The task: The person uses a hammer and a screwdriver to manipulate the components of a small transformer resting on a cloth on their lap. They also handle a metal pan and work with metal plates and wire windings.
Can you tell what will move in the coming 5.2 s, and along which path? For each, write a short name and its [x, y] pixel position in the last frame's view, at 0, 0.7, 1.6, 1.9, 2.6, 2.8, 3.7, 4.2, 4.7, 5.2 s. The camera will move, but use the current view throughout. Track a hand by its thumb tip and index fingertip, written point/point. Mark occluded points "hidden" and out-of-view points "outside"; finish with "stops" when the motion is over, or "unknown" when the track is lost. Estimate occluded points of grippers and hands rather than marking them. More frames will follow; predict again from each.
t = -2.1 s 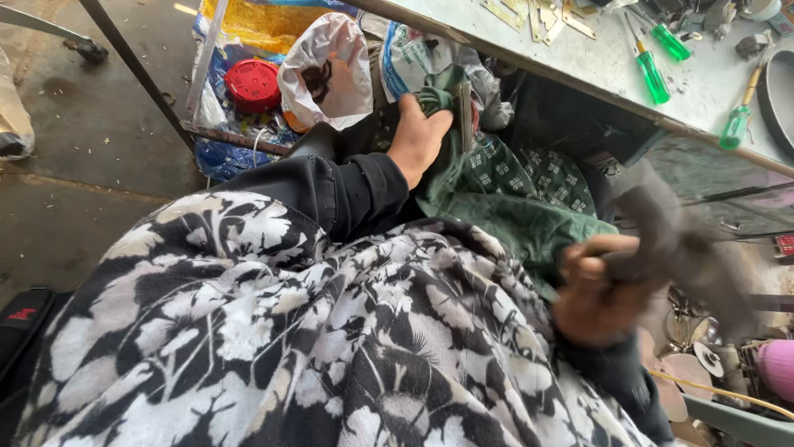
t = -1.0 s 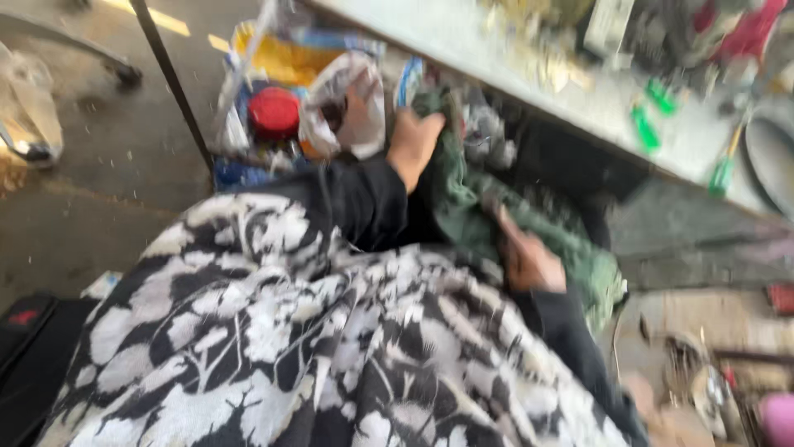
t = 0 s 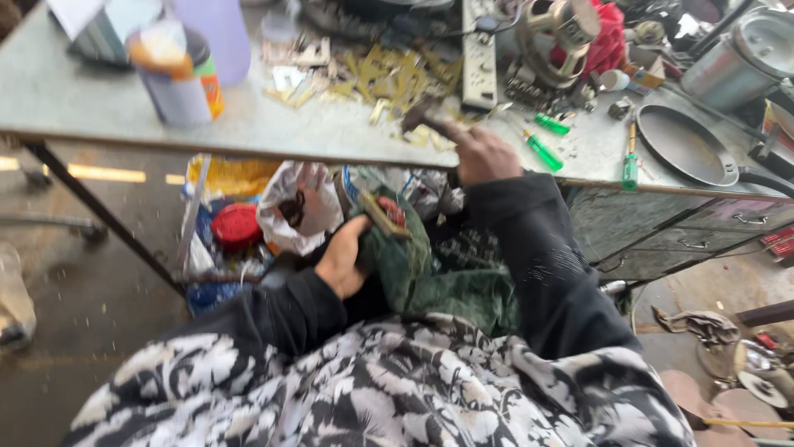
hammer: [449, 132] [471, 152] hidden hidden hidden hidden hidden hidden hidden hidden
small transformer with copper winding: [383, 215] [386, 228] [394, 278] [399, 286] [410, 283] [408, 285] [407, 285] [404, 286] [407, 289] [413, 293]
green cloth: [416, 276] [394, 261] [409, 262] [407, 261] [402, 253] [398, 249] [407, 251] [412, 256] [412, 257] [411, 249]
left hand: [371, 218]/[391, 218] [369, 234]/[388, 233] [385, 286]/[373, 269] [388, 293]/[378, 273] [394, 291]/[386, 270] [405, 289]/[399, 269] [405, 294]/[404, 275] [401, 292]/[400, 276] [408, 304]/[405, 275] [413, 314]/[407, 270]
right hand: [461, 150]/[450, 126] [394, 288]/[385, 278] [416, 307]/[410, 286] [418, 314]/[410, 292] [427, 310]/[416, 293] [430, 317]/[422, 293] [432, 313]/[422, 293] [427, 312]/[420, 293] [426, 317]/[423, 295] [440, 295]/[428, 291]

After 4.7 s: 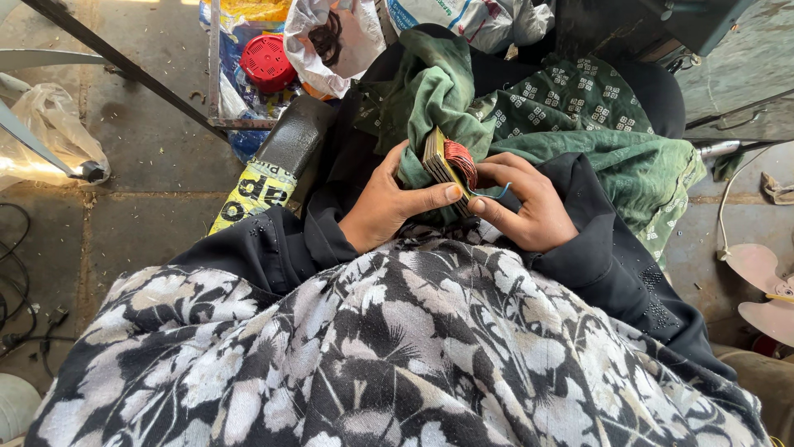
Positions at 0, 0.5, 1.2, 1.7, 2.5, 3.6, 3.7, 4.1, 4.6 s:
hammer: hidden hidden hidden outside [505, 152] [635, 121] [730, 224] [715, 126] [756, 226]
small transformer with copper winding: [450, 168] [458, 172] [452, 159] [402, 113] [389, 38] [423, 53] [426, 62] [429, 81] [430, 88]
green cloth: [459, 122] [458, 111] [472, 107] [461, 144] [448, 136] [447, 137] [455, 145] [465, 151] [464, 162]
left hand: [450, 191]/[448, 146] [457, 206]/[452, 141] [426, 171]/[435, 139] [379, 111]/[387, 81] [363, 36]/[350, 18] [389, 59]/[372, 11] [394, 65]/[383, 20] [401, 73]/[397, 34] [398, 72]/[389, 31]
right hand: [474, 206]/[472, 174] [496, 175]/[479, 166] [492, 190]/[485, 148] outside [519, 203]/[527, 145] [590, 176]/[600, 136] [580, 175]/[590, 149] [620, 165]/[650, 123] [636, 194]/[618, 184]

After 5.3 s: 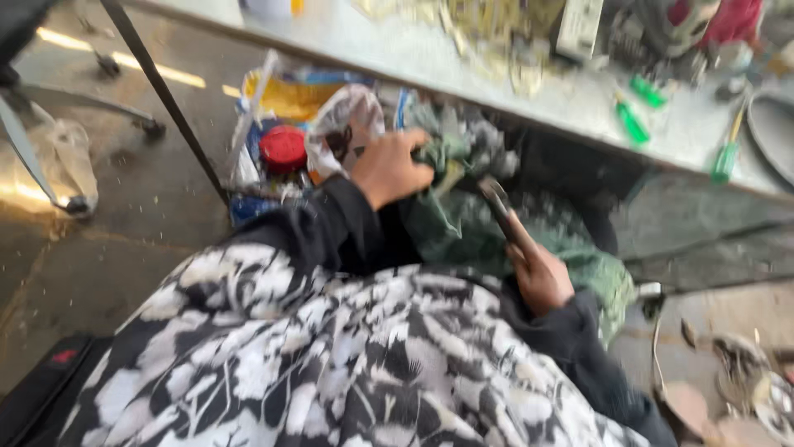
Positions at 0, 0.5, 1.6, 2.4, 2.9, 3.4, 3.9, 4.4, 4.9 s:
hammer: [506, 221] [519, 216] [547, 66] [515, 98] stops
small transformer with copper winding: [449, 176] [448, 173] [446, 180] [473, 209] [484, 216] [483, 204] [497, 200] [481, 205] [481, 203]
green cloth: [462, 230] [465, 227] [467, 231] [467, 245] [460, 189] [459, 182] [463, 173] [449, 165] [442, 161]
left hand: [433, 166]/[434, 137] [429, 162]/[435, 129] [427, 181]/[439, 150] [456, 207]/[471, 166] [461, 216]/[481, 167] [467, 216]/[470, 155] [486, 239]/[473, 158] [484, 229]/[482, 177] [478, 238]/[480, 172]
right hand: [515, 242]/[517, 220] [522, 243]/[529, 215] [554, 92]/[552, 63] [493, 210]/[493, 193] [494, 221]/[500, 208] [475, 230]/[503, 175] [501, 234]/[522, 173] [516, 216]/[512, 170] [509, 220]/[504, 184]

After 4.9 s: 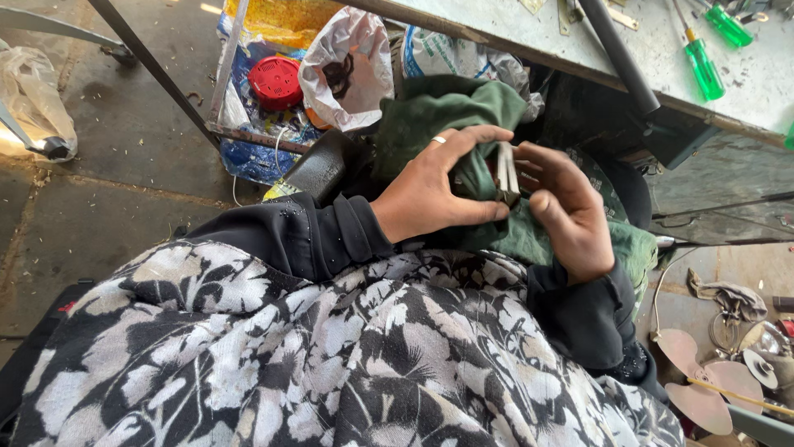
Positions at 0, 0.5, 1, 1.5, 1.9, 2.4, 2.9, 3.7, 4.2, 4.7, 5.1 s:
small transformer with copper winding: [506, 175] [509, 241] [516, 254] [497, 215] [503, 227] [480, 203] [470, 174] [490, 198] [502, 197] [498, 189] [476, 154]
green cloth: [457, 122] [481, 164] [500, 171] [527, 176] [530, 176] [522, 164] [513, 202] [505, 134] [522, 138] [509, 138] [478, 204]
E-shaped metal plate: hidden hidden hidden hidden hidden [488, 182] [583, 76] hidden hidden hidden hidden
left hand: [501, 220]/[506, 134] [484, 269]/[522, 198] [487, 258]/[527, 198] [481, 180]/[504, 177] [473, 218]/[503, 199] [464, 191]/[483, 177] [455, 164]/[480, 156] [463, 186]/[501, 142] [474, 184]/[509, 139] [475, 172]/[491, 141] [458, 159]/[449, 131]
right hand: [542, 198]/[536, 147] [521, 247]/[518, 212] [527, 229]/[520, 224] [531, 213]/[517, 208] [553, 211]/[539, 209] [528, 216]/[517, 208] [600, 100]/[589, 96] [519, 207]/[513, 194] [533, 213]/[531, 204] [542, 181]/[530, 171] [492, 193]/[503, 142]

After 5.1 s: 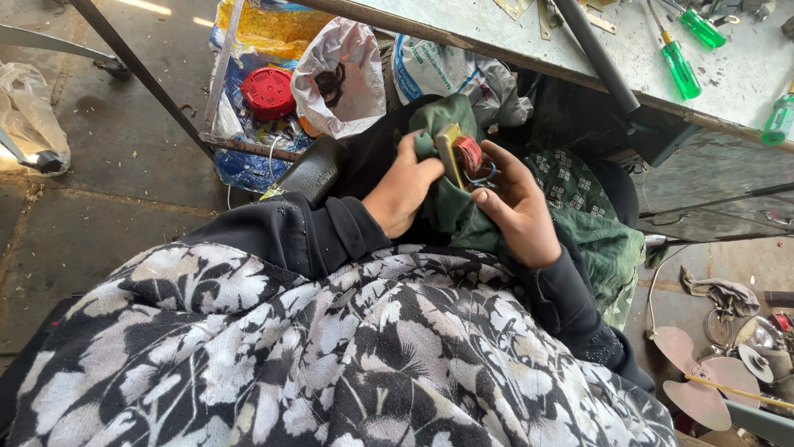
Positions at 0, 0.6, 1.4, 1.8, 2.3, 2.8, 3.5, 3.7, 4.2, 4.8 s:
small transformer with copper winding: [462, 156] [501, 181] [500, 180] [519, 176] [510, 195] [510, 208] [485, 220] [487, 223] [485, 168] [495, 154]
green cloth: [465, 205] [472, 173] [474, 150] [475, 174] [470, 185] [477, 138] [466, 229] [468, 233] [463, 219] [484, 207]
left hand: [444, 162]/[436, 136] [473, 203]/[473, 141] [474, 205]/[477, 145] [475, 215]/[477, 149] [478, 225]/[491, 170] [471, 224]/[498, 188] [471, 242]/[467, 209] [470, 247]/[466, 212] [481, 213]/[460, 173] [485, 198]/[472, 163]
right hand: [477, 193]/[487, 144] [516, 193]/[510, 134] [497, 212]/[516, 138] [519, 215]/[547, 135] [520, 238]/[532, 148] [509, 260]/[532, 182] [497, 251]/[497, 195] [494, 261]/[498, 199] [500, 201]/[522, 183] [523, 168]/[527, 161]

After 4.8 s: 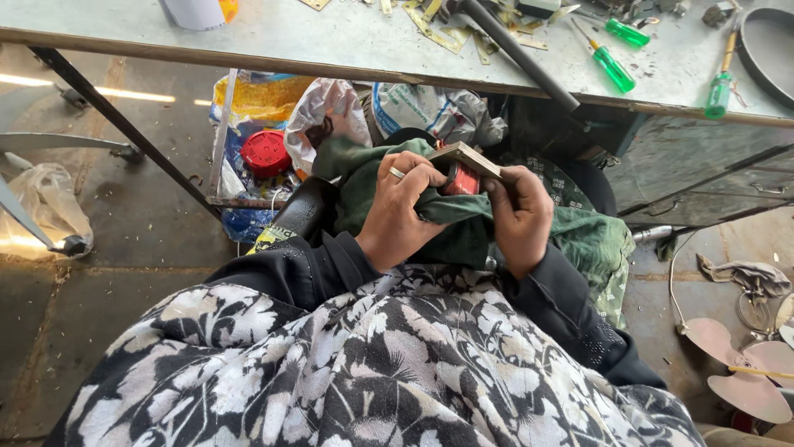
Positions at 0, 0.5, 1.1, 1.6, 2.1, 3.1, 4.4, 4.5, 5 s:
small transformer with copper winding: [463, 171] [446, 150] [430, 139] [468, 189] [478, 251] [462, 240] [458, 258] stops
green cloth: [459, 217] [453, 213] [442, 206] [449, 226] [470, 204] [499, 217] [485, 211] [485, 211] [470, 206]
E-shaped metal plate: [474, 163] [471, 159] [434, 4] stops
left hand: [459, 210]/[442, 181] [449, 194]/[424, 164] [430, 182]/[420, 155] [439, 220]/[451, 185] [459, 240]/[478, 225] [443, 230]/[458, 224] [452, 244]/[472, 238] [452, 243]/[472, 236] [445, 243]/[463, 233]
right hand: [491, 181]/[494, 174] [488, 181]/[493, 179] [497, 60]/[531, 24] [498, 186]/[487, 159] [510, 241]/[490, 240] [495, 239]/[484, 231] [491, 253]/[479, 247] [491, 253]/[479, 245] [497, 236]/[480, 229]

